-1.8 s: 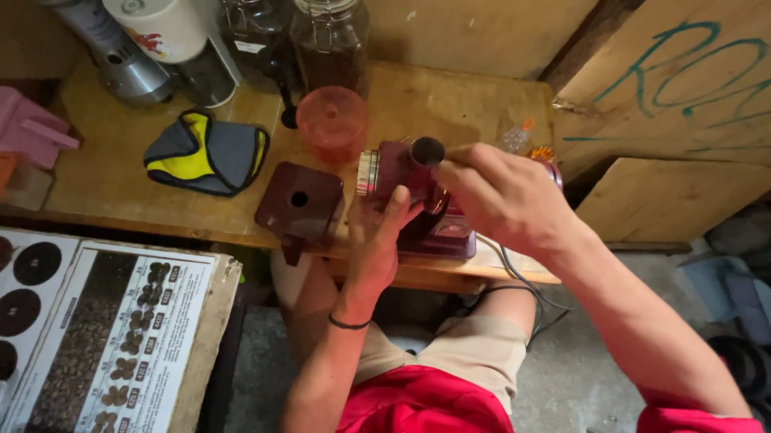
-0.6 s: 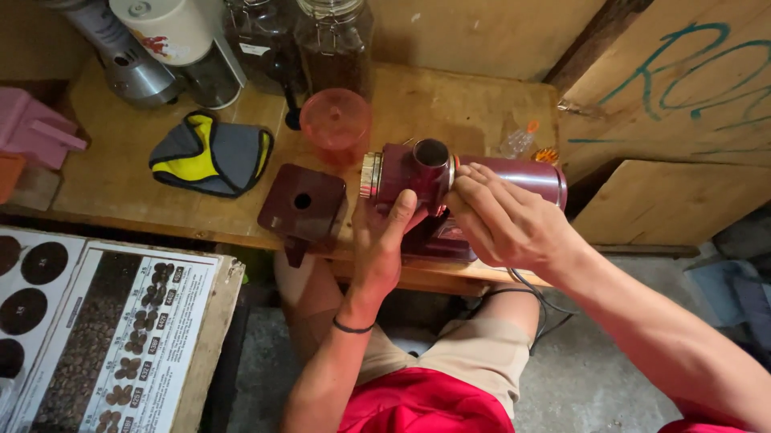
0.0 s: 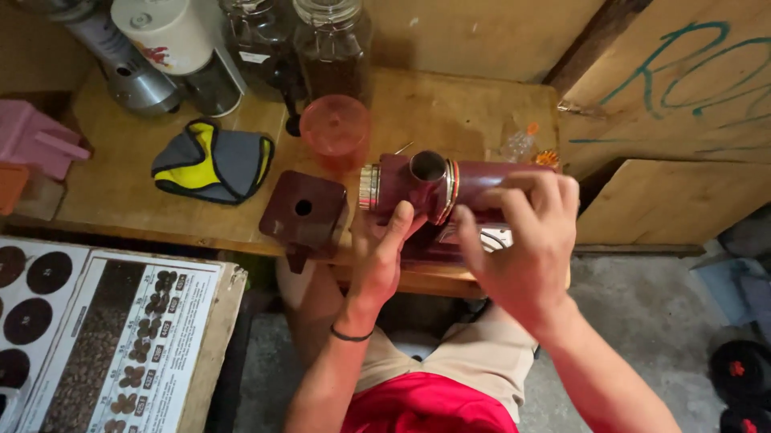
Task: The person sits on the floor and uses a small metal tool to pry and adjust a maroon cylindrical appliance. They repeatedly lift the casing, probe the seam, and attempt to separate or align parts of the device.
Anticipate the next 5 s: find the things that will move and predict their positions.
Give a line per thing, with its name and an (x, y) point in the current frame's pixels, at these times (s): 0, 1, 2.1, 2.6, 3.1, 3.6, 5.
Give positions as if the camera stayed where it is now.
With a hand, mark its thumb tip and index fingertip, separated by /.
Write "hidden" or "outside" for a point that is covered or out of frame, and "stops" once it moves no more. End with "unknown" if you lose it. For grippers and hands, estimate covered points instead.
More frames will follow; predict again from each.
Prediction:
maroon electric coffee grinder: (455, 196) (464, 199) (467, 200) (469, 199) (467, 200) (468, 200) (479, 200)
left hand: (412, 206)/(380, 170) (412, 206)/(386, 171) (435, 194)/(394, 167) (432, 190)/(369, 169) (437, 200)/(402, 169) (438, 213)/(422, 180) (438, 207)/(401, 155)
right hand: (464, 204)/(481, 204) (455, 213)/(461, 225) (456, 225)/(466, 229) (460, 229)/(470, 231) (474, 244)/(472, 238) (474, 247)/(473, 243) (527, 232)/(532, 165)

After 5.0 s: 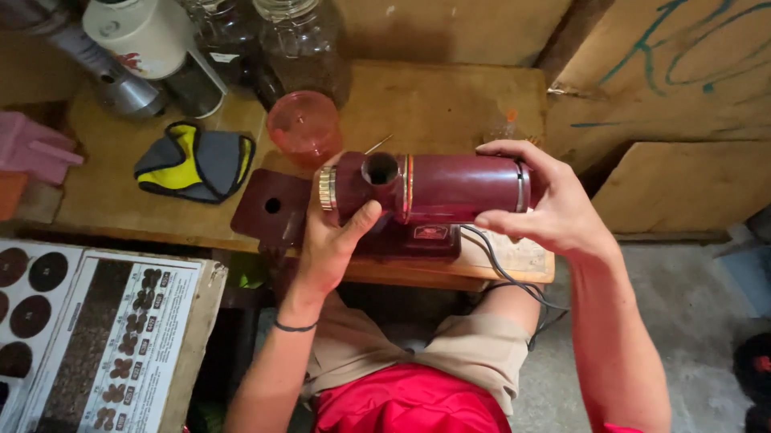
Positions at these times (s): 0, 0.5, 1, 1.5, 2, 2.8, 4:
left hand: (378, 204)/(345, 152) (313, 129)/(361, 128) (321, 136)/(364, 138) (343, 144)/(365, 145) (325, 139)/(361, 140) (389, 200)/(366, 145) (387, 189)/(366, 140)
right hand: (478, 227)/(484, 157) (473, 226)/(484, 150) (471, 222)/(487, 149) (470, 225)/(485, 151) (470, 220)/(485, 148) (503, 224)/(519, 156) (499, 224)/(517, 160)

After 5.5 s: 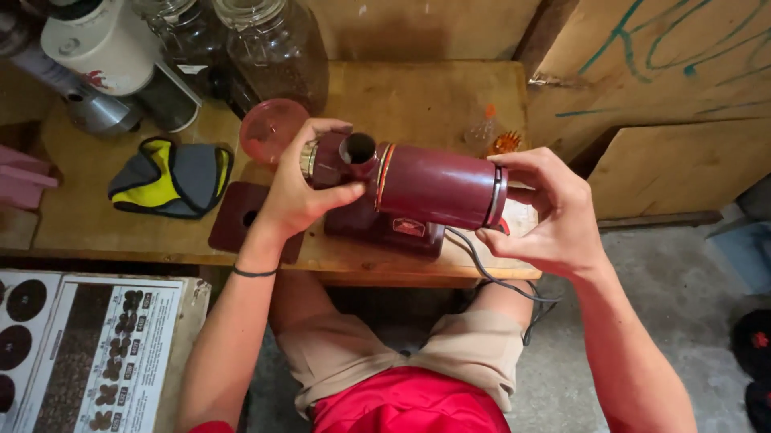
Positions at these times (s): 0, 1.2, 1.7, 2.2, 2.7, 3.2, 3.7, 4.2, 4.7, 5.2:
maroon electric coffee grinder: (407, 186) (408, 189) (402, 187) (405, 191) (404, 191) (402, 188) (399, 187) (395, 177) stops
left hand: (363, 187)/(348, 131) (366, 184)/(349, 130) (347, 190)/(273, 150) (368, 201)/(367, 198) (379, 215)/(372, 208) (368, 202)/(367, 209) (367, 190)/(361, 193) (355, 170)/(356, 181) stops
right hand: (482, 230)/(493, 162) (480, 231)/(499, 166) (473, 229)/(498, 169) (475, 232)/(497, 170) (473, 229)/(499, 164) (465, 229)/(501, 159) (461, 229)/(498, 157) (457, 231)/(495, 162) stops

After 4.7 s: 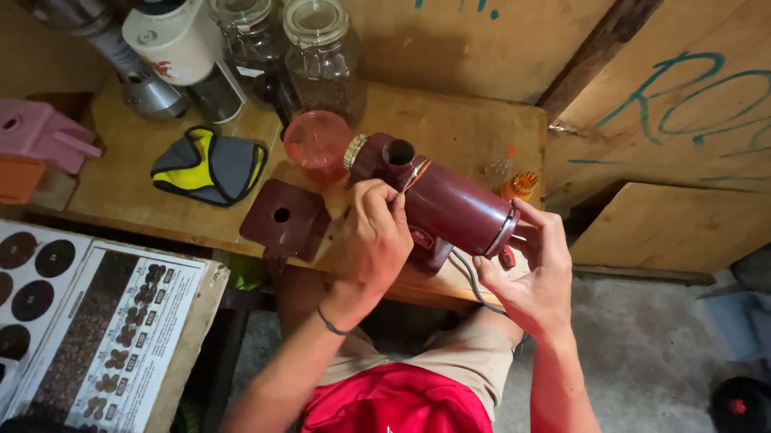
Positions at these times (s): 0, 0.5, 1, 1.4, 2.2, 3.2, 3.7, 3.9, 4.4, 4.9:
maroon electric coffee grinder: (428, 198) (425, 200) (417, 203) (416, 206) (415, 209) (408, 211) (410, 209) (410, 209) (413, 210) (415, 212)
left hand: (398, 191)/(392, 197) (399, 192)/(391, 196) (392, 197)/(387, 210) (403, 207)/(390, 210) (398, 213)/(388, 219) (392, 231)/(384, 212) (390, 221)/(386, 210) (390, 217)/(384, 199) (397, 217)/(392, 200) (393, 207)/(388, 209)
right hand: (473, 259)/(518, 201) (472, 262)/(517, 199) (444, 240)/(469, 181) (416, 210)/(401, 174) (396, 205)/(402, 206) (398, 213)/(392, 201) (403, 234)/(400, 200) (400, 231)/(429, 209) (413, 234)/(437, 186) (413, 228)/(434, 187)

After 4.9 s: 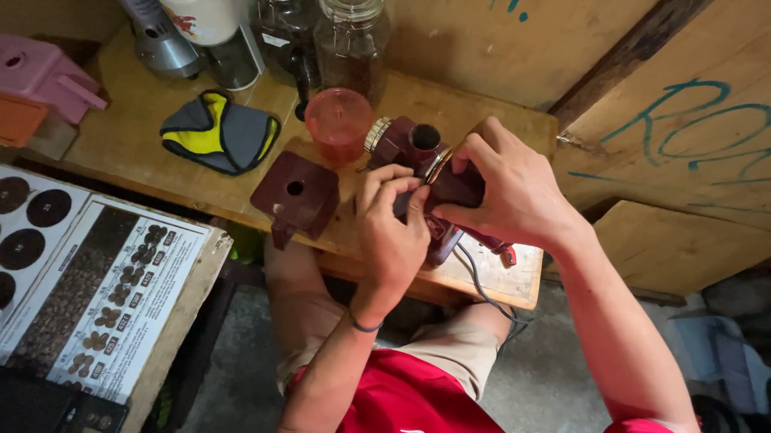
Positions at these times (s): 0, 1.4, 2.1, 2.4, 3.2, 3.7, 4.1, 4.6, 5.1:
left hand: (422, 184)/(416, 186) (425, 183)/(416, 182) (417, 183)/(411, 176) (417, 186)/(408, 178) (426, 173)/(419, 173) (426, 176)/(423, 167) (423, 172)/(426, 160) (381, 150)/(350, 120) (414, 207)/(396, 144)
right hand: (437, 209)/(463, 170) (427, 171)/(439, 179) (434, 172)/(440, 178) (433, 171)/(438, 178) (438, 165)/(456, 164) (460, 139)/(459, 133) (463, 143)/(459, 136) (475, 195)/(481, 154) (481, 246)/(539, 196)

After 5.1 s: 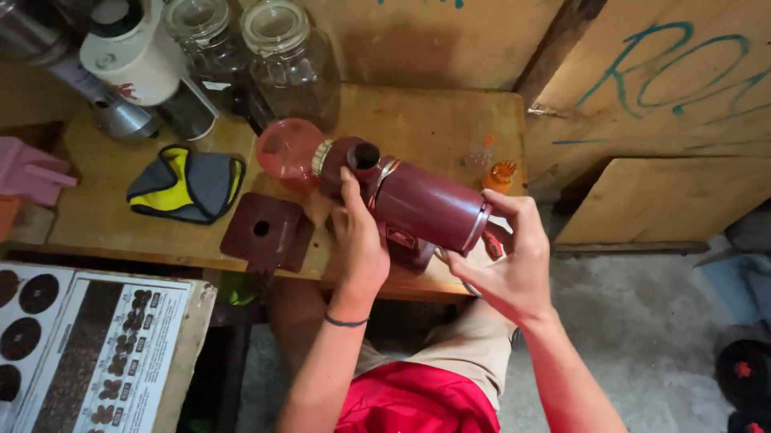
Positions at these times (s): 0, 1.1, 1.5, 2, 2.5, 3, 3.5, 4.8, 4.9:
maroon electric coffee grinder: (402, 201) (423, 179) (422, 177) (420, 176) (420, 177) (417, 173) (412, 174) (419, 177) (420, 177)
left hand: (378, 224)/(344, 166) (454, 195)/(464, 177) (460, 199)/(461, 176) (457, 192)/(461, 173) (458, 193)/(460, 174) (452, 196)/(461, 172) (356, 126)/(336, 125) (393, 127)/(387, 121) (399, 130)/(389, 123)
right hand: (443, 254)/(491, 193) (423, 238)/(485, 208) (430, 242)/(484, 214) (432, 245)/(485, 213) (431, 250)/(489, 222) (428, 250)/(483, 223) stops

